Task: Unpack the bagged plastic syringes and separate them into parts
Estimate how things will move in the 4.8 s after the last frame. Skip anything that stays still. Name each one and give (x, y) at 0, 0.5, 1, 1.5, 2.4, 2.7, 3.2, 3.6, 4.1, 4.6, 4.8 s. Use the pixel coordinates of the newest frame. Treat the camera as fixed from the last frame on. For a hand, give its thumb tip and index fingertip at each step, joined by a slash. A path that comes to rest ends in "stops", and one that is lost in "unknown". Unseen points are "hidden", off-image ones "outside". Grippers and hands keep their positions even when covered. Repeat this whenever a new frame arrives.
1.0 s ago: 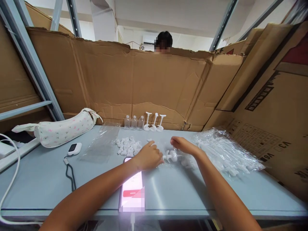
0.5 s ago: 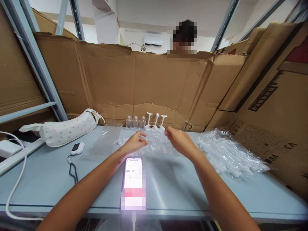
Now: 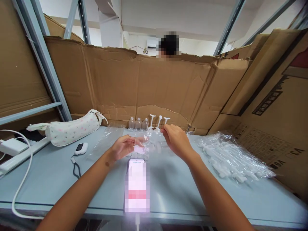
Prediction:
clear plastic bag: (155, 141) (155, 140) (152, 133) (157, 132) (162, 126) (183, 119) (183, 120) (168, 122) (151, 141) (133, 177) (135, 172)
clear syringe barrel: (148, 144) (149, 138) (150, 133) (148, 137) (141, 138) (139, 135) (152, 133) (151, 134) (150, 136) stops
white syringe plunger: hidden hidden (165, 128) (169, 136) (159, 132) hidden hidden hidden hidden hidden hidden
small white syringe cap: hidden hidden hidden (136, 137) (129, 140) (128, 135) hidden hidden hidden hidden hidden
left hand: (138, 139)/(143, 147) (148, 153)/(147, 133) (141, 140)/(143, 130) (137, 141)/(139, 134) (131, 141)/(133, 135) (132, 138)/(132, 131) (142, 136)/(146, 130) unknown
right hand: (163, 130)/(163, 134) (152, 131)/(153, 137) (173, 125)/(178, 115) (179, 129)/(178, 132) (191, 123)/(187, 123) (216, 122)/(211, 122) (214, 125)/(209, 126) (196, 126)/(193, 126) (171, 133)/(169, 131) (154, 145)/(152, 134) (153, 146)/(155, 132)

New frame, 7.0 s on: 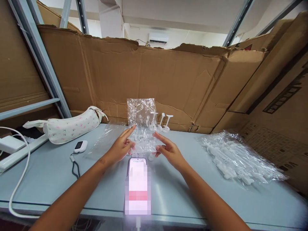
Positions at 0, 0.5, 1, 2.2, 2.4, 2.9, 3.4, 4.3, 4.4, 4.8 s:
clear plastic bag: (142, 126) (110, 129) (113, 141) (107, 138) stops
clear syringe barrel: (150, 136) (150, 136) (150, 134) (153, 138) (150, 142) (148, 146) (146, 142) (143, 137) (143, 137) (139, 155)
white syringe plunger: hidden hidden hidden (168, 128) (165, 136) (167, 143) (174, 135) (175, 125) stops
small white syringe cap: hidden hidden hidden hidden (138, 147) (136, 147) (134, 143) (130, 138) (131, 138) (125, 150)
left hand: (135, 142)/(135, 126) (102, 133)/(98, 117) (109, 141)/(110, 132) (139, 148)/(136, 140) (142, 150)/(140, 145) (137, 145)/(136, 152) (136, 141)/(135, 148) (134, 141)/(134, 136) (134, 142)/(135, 136) (127, 146)/(125, 152)
right hand: (157, 146)/(154, 132) (162, 142)/(158, 134) (151, 138)/(145, 130) (160, 140)/(161, 131) (161, 141)/(158, 137) (164, 139)/(160, 144) (178, 129)/(171, 132) unknown

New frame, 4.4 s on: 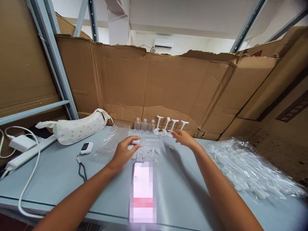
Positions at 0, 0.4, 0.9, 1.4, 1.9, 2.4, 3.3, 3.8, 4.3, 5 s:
clear syringe barrel: (150, 142) (146, 161) (146, 150) (150, 148) (152, 148) (149, 129) (157, 126) (161, 127) (158, 126) (164, 126)
small white syringe cap: (136, 142) (131, 154) (135, 145) (136, 143) (137, 143) (135, 141) hidden hidden hidden hidden
white syringe plunger: (173, 127) (173, 127) (173, 127) (173, 127) (173, 127) (173, 127) (173, 127) (175, 127) (175, 127) (180, 127)
left hand: (140, 146)/(140, 140) (133, 150)/(131, 156) (136, 141)/(136, 151) (134, 141)/(134, 151) (138, 144)/(139, 144) (135, 142)/(130, 152) (138, 152)/(141, 147) stops
right hand: (167, 132)/(167, 134) (146, 153)/(149, 167) (150, 152)/(147, 144) (151, 154)/(152, 142) (151, 152)/(152, 142) (148, 132)/(149, 125) (160, 124)/(160, 128) (160, 124)/(163, 128) (159, 123)/(158, 126) (163, 127)/(166, 127)

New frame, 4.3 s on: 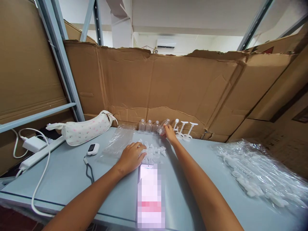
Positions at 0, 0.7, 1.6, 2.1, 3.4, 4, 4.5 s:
clear syringe barrel: (164, 128) (170, 128) (163, 128) stops
white syringe plunger: (190, 131) (195, 132) (198, 132) stops
white syringe plunger: (175, 125) hidden (184, 140) stops
white syringe plunger: (182, 129) (187, 129) stops
left hand: (144, 153)/(147, 150) (145, 154)/(147, 151) (145, 154)/(148, 152) (146, 153)/(148, 152) (157, 166)/(166, 162) (149, 155)/(150, 158) (155, 167)/(159, 157)
right hand: (164, 125)/(163, 127) (169, 128)/(171, 129) (198, 140)/(198, 143) unknown

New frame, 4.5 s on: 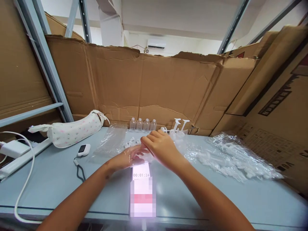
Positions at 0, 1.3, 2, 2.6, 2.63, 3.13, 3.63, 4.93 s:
clear plastic bag: (161, 146) (160, 129) (161, 127) (172, 122) (174, 121) (203, 123) (169, 137) (150, 153)
left hand: (146, 161)/(150, 152) (135, 140)/(134, 138) (134, 142)/(133, 140) (134, 142)/(133, 139) (134, 141)/(133, 139) (136, 138)/(139, 135) (142, 132)/(143, 126) (139, 139)/(136, 128)
right hand: (145, 141)/(147, 145) (185, 128)/(183, 131) (188, 128)/(186, 124) (197, 126)/(197, 124) (199, 126)/(200, 123) (229, 131)/(233, 128) (194, 130)/(197, 129) (159, 151)/(154, 140)

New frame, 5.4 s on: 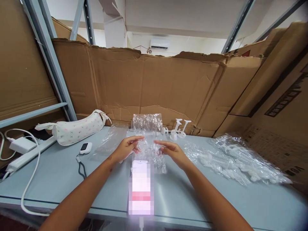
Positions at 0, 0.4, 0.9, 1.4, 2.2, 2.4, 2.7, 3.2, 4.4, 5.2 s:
clear plastic bag: (148, 138) (154, 134) (153, 131) (131, 126) (113, 141) (111, 135) stops
clear syringe barrel: hidden hidden hidden (150, 135) (152, 129) (154, 125) (157, 135) (153, 143) (141, 135) (137, 132)
white syringe plunger: hidden hidden hidden hidden (143, 124) (165, 117) (174, 129) (168, 138) (162, 136) (163, 128)
left hand: (142, 141)/(145, 138) (143, 150)/(145, 134) (143, 146)/(146, 138) (123, 136)/(121, 125) (111, 141)/(111, 135) (134, 141)/(133, 132) (147, 140)/(146, 135) (143, 146)/(142, 150) (130, 133)/(130, 138) (127, 133)/(126, 138)
right hand: (160, 147)/(156, 141) (165, 141)/(161, 137) (158, 152)/(157, 134) (161, 142)/(157, 134) (152, 133)/(151, 126) (154, 128)/(156, 122) (167, 131)/(160, 131) (166, 136)/(157, 136) (169, 133)/(164, 136) (161, 125)/(161, 128)

